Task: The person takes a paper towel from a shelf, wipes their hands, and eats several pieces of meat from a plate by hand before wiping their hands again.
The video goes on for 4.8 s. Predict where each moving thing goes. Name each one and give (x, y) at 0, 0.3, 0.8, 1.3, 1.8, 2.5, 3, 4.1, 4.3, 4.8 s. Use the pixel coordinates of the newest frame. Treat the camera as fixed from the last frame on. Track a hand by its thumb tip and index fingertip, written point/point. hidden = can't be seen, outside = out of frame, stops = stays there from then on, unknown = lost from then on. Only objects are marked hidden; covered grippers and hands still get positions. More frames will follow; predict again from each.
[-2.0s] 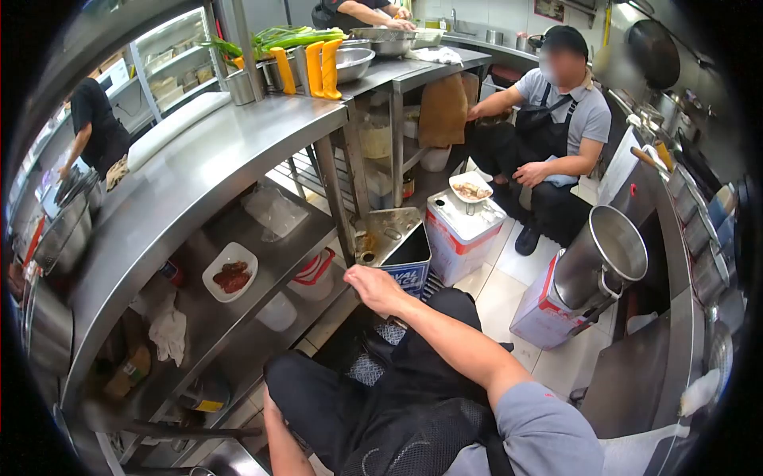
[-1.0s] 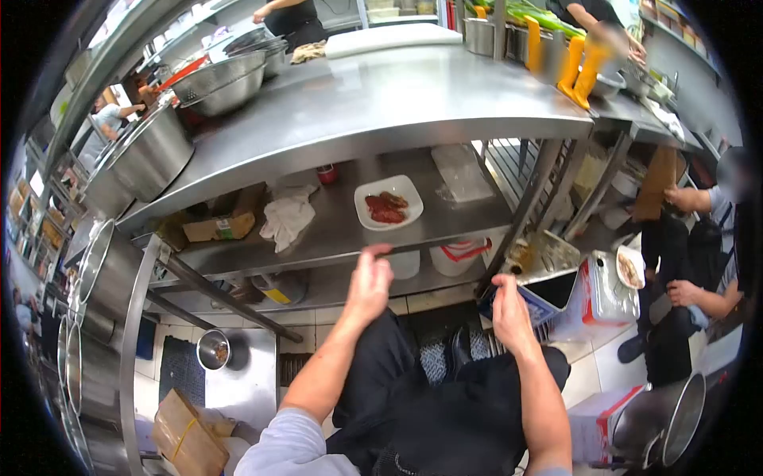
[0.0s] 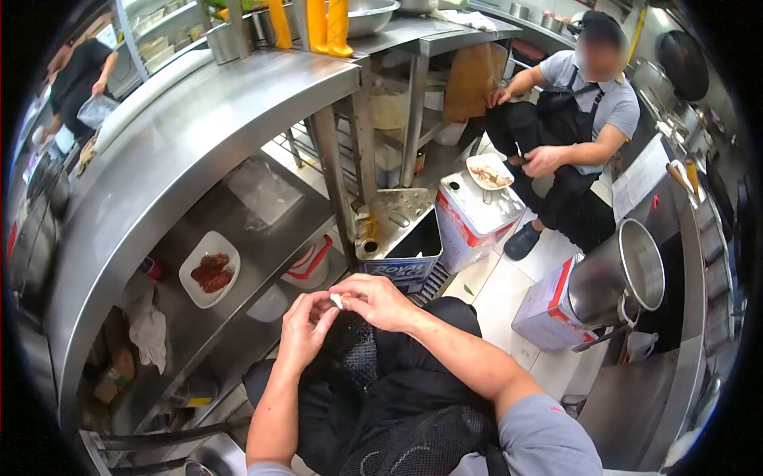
crumpled white tissue: (336, 301) (341, 305) (345, 313) (333, 303) (326, 307) (333, 305) (339, 296) (304, 287) (301, 289) (295, 278)
left hand: (335, 307)/(329, 294) (333, 306)/(331, 304) (338, 314)/(342, 309) (325, 308)/(330, 308) (308, 302)/(308, 303) (326, 304)/(321, 296) (330, 301)/(318, 286) (313, 286)/(318, 281) (302, 286)/(308, 284) (281, 291)/(316, 268)
right hand: (342, 299)/(335, 291) (346, 303)/(347, 299) (347, 311)/(354, 301) (335, 310)/(334, 292) (340, 304)/(336, 291) (337, 300)/(335, 286) (345, 288)/(344, 285) (341, 284)/(312, 274) (335, 290)/(306, 277) (325, 288)/(306, 270)

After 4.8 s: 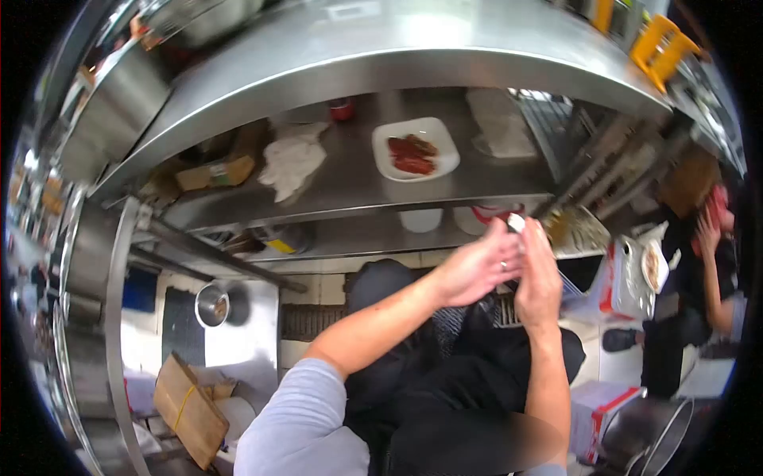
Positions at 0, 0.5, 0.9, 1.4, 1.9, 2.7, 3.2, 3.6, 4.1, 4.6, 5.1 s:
left hand: (499, 224)/(533, 229) (511, 227)/(513, 217) (496, 231)/(508, 219) (425, 218)/(443, 194) (368, 239)/(367, 202) (409, 254)/(387, 201) (298, 224)/(300, 195) (249, 228)/(256, 212) (349, 217)/(361, 204) (339, 224)/(348, 213) (338, 220)/(341, 209)
right hand: (530, 252)/(528, 224) (551, 256)/(505, 225) (501, 266)/(503, 231) (456, 289)/(447, 207) (407, 278)/(381, 229) (421, 207)/(387, 192) (360, 303)/(330, 264) (511, 221)/(443, 206) (508, 150)/(510, 138) (499, 91)/(503, 77) (540, 53)/(548, 48)

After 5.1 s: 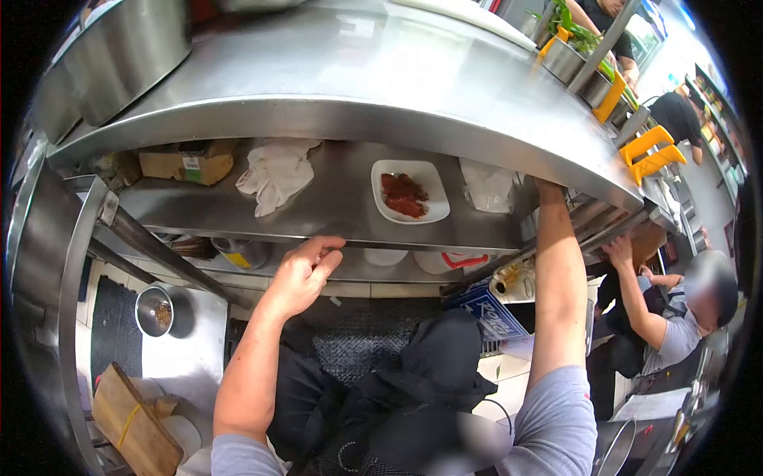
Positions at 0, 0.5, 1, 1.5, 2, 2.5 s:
white paper towel sheet: hidden hidden (524, 230) (422, 312) (403, 279) (391, 334)
left hand: (337, 255)/(338, 242) (343, 256)/(340, 237) (349, 254)/(345, 236) (387, 295)/(385, 263) (366, 281)/(364, 258) (320, 319)/(346, 310)
right hand: (540, 126)/(546, 121) (574, 134)/(564, 123) (555, 200)/(546, 183) (465, 284)/(448, 241) (446, 287)/(438, 259) (471, 302)/(454, 301)

